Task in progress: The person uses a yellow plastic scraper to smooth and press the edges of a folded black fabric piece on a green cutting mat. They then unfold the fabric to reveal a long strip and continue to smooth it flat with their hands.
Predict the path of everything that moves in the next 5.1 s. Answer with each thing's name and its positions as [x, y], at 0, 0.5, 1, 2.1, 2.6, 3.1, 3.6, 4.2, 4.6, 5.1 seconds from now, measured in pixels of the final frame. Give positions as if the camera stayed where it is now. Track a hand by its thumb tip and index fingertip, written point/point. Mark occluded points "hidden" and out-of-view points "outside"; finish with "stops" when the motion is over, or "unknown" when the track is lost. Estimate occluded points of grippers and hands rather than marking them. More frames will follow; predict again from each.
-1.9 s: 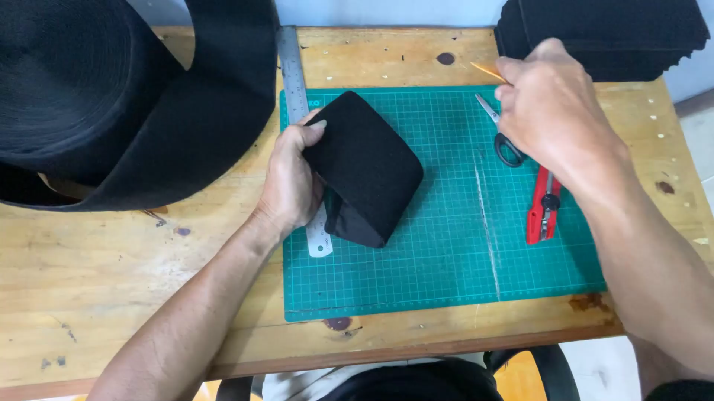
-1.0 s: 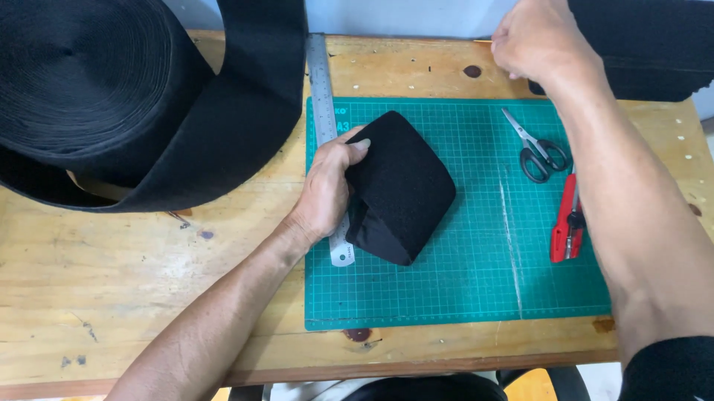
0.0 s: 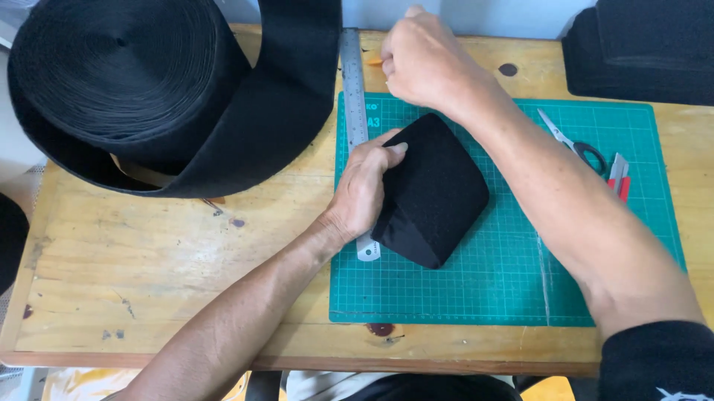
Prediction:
black rectangular fabric piece: [433, 189] [431, 188] [429, 186] [427, 183] [451, 173] [443, 145] [443, 201] [450, 207] [431, 219] [426, 218]
yellow plastic scraper: [379, 62] [438, 56] [497, 49] [498, 30] [630, 146] [660, 178] [654, 163] [649, 152] [554, 165] [454, 197]
left hand: [404, 148]/[427, 149] [398, 148]/[405, 156] [393, 144]/[418, 136] [391, 138]/[415, 119] [427, 138]/[431, 125] [376, 100]/[374, 77] [377, 173]/[380, 116] [394, 204]/[379, 177] [369, 194]/[396, 166] [385, 202]/[383, 161]
right hand: [389, 59]/[387, 70] [416, 40]/[407, 37] [510, 57]/[504, 62] [512, 33]/[502, 45] [626, 164]/[625, 156] [505, 204]/[511, 193] [580, 147]/[565, 146] [660, 171]/[653, 140] [539, 192]/[536, 155] [462, 203]/[437, 187]

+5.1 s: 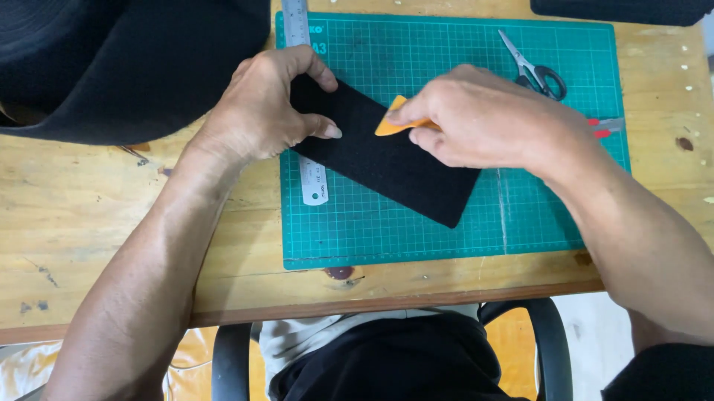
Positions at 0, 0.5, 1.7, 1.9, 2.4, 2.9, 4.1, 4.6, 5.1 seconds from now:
black rectangular fabric piece: [382, 153] [383, 152] [386, 148] [387, 151] [382, 152] [376, 158] [399, 151] [391, 187] [409, 164]
yellow plastic scraper: [406, 120] [463, 149] [467, 212] [504, 197] [407, 133] [358, 139] [540, 202] [551, 212] [548, 212]
left hand: [336, 136]/[330, 90] [337, 135]/[333, 91] [338, 135]/[333, 91] [339, 139]/[333, 94] [340, 137]/[332, 93] [337, 137]/[333, 95] [389, 167]/[400, 106] [442, 151]/[381, 72] [413, 137]/[372, 67]
right hand: [417, 132]/[391, 118] [478, 164]/[459, 145] [523, 235]/[473, 222] [523, 216]/[503, 194] [424, 133]/[418, 134] [385, 137]/[390, 154] [546, 216]/[523, 189] [547, 227]/[532, 199] [546, 228]/[535, 195]

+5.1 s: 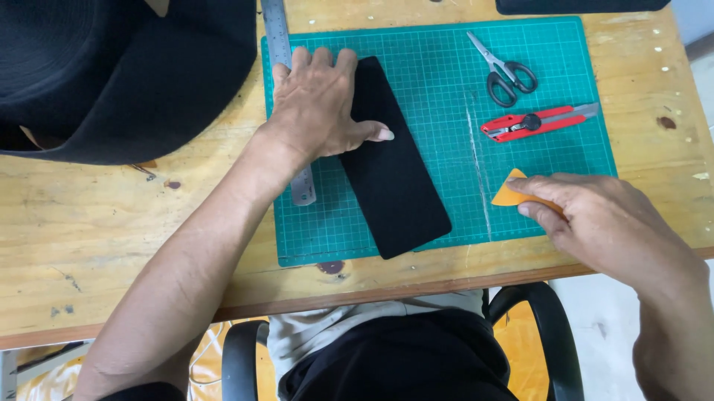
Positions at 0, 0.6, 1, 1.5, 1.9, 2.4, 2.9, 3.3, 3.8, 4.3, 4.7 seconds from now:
black rectangular fabric piece: [390, 162] [389, 169] [376, 140] [344, 127] [343, 132] [364, 158] [366, 153] [352, 163] [362, 147] [369, 149] [336, 124]
yellow plastic scraper: [522, 195] [519, 194] [477, 158] [400, 143] [405, 149] [342, 120] [478, 182] [346, 144] [406, 165] [447, 198] [322, 162]
left hand: [391, 135]/[348, 75] [385, 131]/[371, 90] [360, 108]/[330, 77] [329, 115]/[298, 54] [316, 109]/[293, 77] [325, 138]/[300, 97] [327, 133]/[289, 98] [326, 136]/[288, 101] [330, 132]/[283, 99] [330, 131]/[287, 99] [327, 133]/[290, 102]
right hand: [524, 211]/[513, 182] [519, 211]/[510, 183] [489, 171]/[473, 149] [411, 153]/[404, 144] [422, 151]/[407, 153] [354, 120]/[350, 120] [494, 185]/[496, 181] [364, 135]/[379, 150] [437, 164]/[466, 197] [489, 206]/[493, 225] [342, 163]/[344, 169]

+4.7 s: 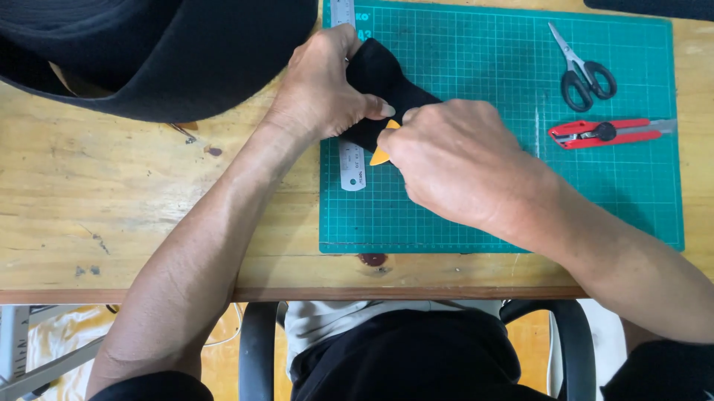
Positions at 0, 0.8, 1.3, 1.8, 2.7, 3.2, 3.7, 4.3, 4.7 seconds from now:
black rectangular fabric piece: [402, 106] [422, 141] [431, 135] [419, 136] [433, 135] [427, 145] [427, 136] [438, 131] [458, 122]
yellow plastic scraper: [385, 146] [403, 87] [563, 186] [445, 141] [486, 208] [439, 115] [572, 189] [704, 142] [640, 89]
left hand: [389, 114]/[356, 74] [389, 117]/[355, 75] [390, 113]/[362, 65] [391, 116]/[356, 77] [390, 113]/[363, 69] [389, 119]/[347, 79] [385, 116]/[354, 83] [392, 97]/[375, 73] [395, 78]/[390, 55]
right hand: [409, 150]/[407, 156] [422, 88]/[414, 90] [570, 191]/[566, 180] [466, 150]/[482, 170] [535, 239]/[491, 211] [454, 121]/[447, 120] [589, 209]/[575, 190] [698, 156]/[713, 140] [631, 101]/[642, 95]

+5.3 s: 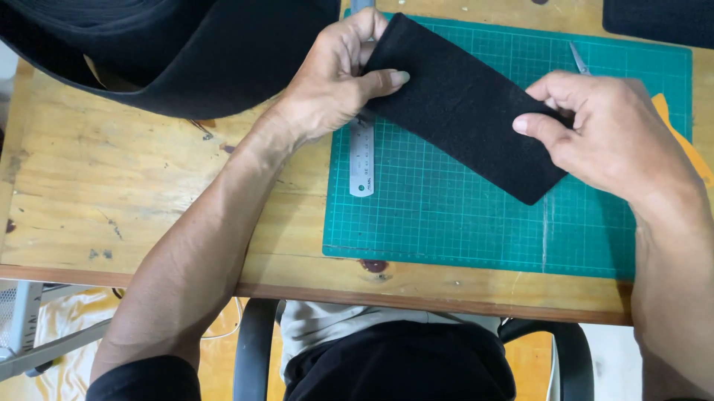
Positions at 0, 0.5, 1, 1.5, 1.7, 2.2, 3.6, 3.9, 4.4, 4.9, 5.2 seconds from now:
black rectangular fabric piece: [466, 109] [505, 54] outside [534, 6] [534, 6] [530, 8] [525, 45] [521, 43] [511, 29] [537, 7] [532, 7]
left hand: [406, 76]/[398, 56] [379, 27]/[372, 24] [365, 32]/outside [376, 20]/[355, 10] [376, 24]/outside [377, 25]/outside [379, 38]/[379, 12] [377, 36]/[376, 14] [363, 4]/outside [352, 17]/outside [374, 7]/outside
right hand: [520, 123]/[524, 116] [596, 83]/[583, 64] [616, 67]/[635, 33] [631, 50]/[633, 30] [620, 57]/[634, 31] [617, 59]/[650, 20] [623, 48]/[628, 38] [638, 41]/[623, 60] [618, 52]/[623, 84] [621, 53]/[663, 37] [634, 43]/[651, 35]

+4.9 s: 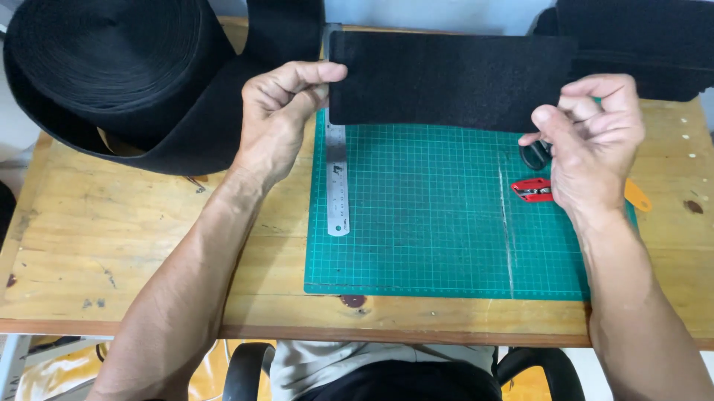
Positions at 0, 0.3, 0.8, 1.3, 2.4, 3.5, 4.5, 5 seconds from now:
black rectangular fabric piece: [450, 80] [449, 79] [447, 82] [499, 71] [652, 25] [618, 28] stops
large roll of black fabric strip: [151, 69] [151, 69] [151, 69] [151, 69] [151, 69] [166, 73] [187, 83] [212, 102]
left hand: [318, 89]/[340, 70] [335, 82]/[326, 74] [330, 82]/[303, 74] [391, 78]/[365, 65] [584, 11]/outside [299, 90]/[259, 33] [326, 135]/[278, 64] [279, 181]/[306, 118]
right hand: [539, 106]/[567, 93] [549, 97]/[562, 91] [550, 100]/[561, 95] [603, 72]/[613, 67] outside [408, 137]/[405, 121] [374, 39]/[374, 9] [475, 182]/[471, 158]

